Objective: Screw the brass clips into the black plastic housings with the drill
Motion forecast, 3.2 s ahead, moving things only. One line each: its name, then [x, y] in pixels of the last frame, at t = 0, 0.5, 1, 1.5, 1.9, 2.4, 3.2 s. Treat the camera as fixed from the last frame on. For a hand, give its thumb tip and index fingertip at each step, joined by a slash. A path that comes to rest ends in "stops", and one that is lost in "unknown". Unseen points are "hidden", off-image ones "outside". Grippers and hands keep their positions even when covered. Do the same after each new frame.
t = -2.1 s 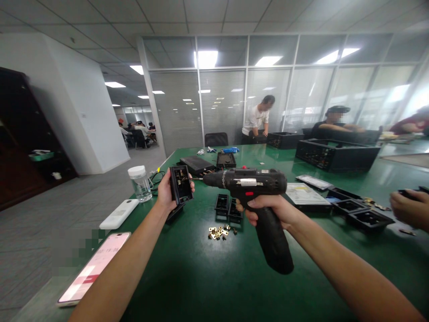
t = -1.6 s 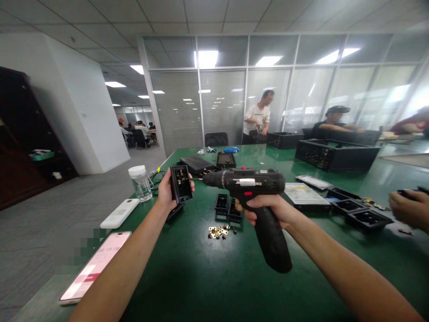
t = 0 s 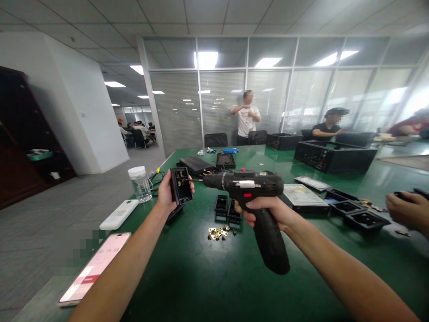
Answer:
black cordless drill: [255, 193] [256, 193] [255, 193] [253, 194] [252, 193] [256, 196] [232, 204]
black plastic housing with brass clips: [181, 184] [180, 183] [180, 184] [182, 184] [187, 188] [196, 201] [197, 246]
left hand: [172, 169]/[188, 176] [171, 168]/[188, 174] [170, 169]/[188, 175] [170, 171]/[188, 174] [178, 174]/[190, 178] [192, 187]/[198, 193] [198, 226]/[195, 235]
right hand: [249, 206]/[237, 204] [249, 207]/[238, 205] [248, 207]/[238, 206] [246, 208]/[235, 205] [245, 206]/[236, 206] [249, 208]/[243, 208] [232, 226]/[232, 223]

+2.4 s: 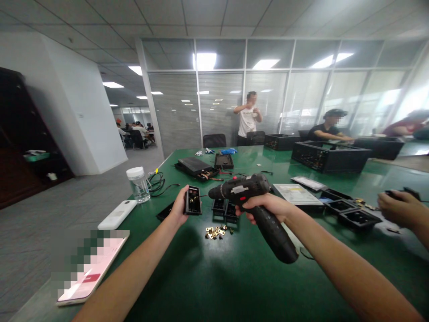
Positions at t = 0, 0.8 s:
black cordless drill: [250, 196] [226, 204]
black plastic housing with brass clips: [193, 201] [193, 245]
left hand: [189, 188]/[195, 194] [194, 226]/[191, 235]
right hand: [243, 207]/[238, 207] [226, 224]/[227, 222]

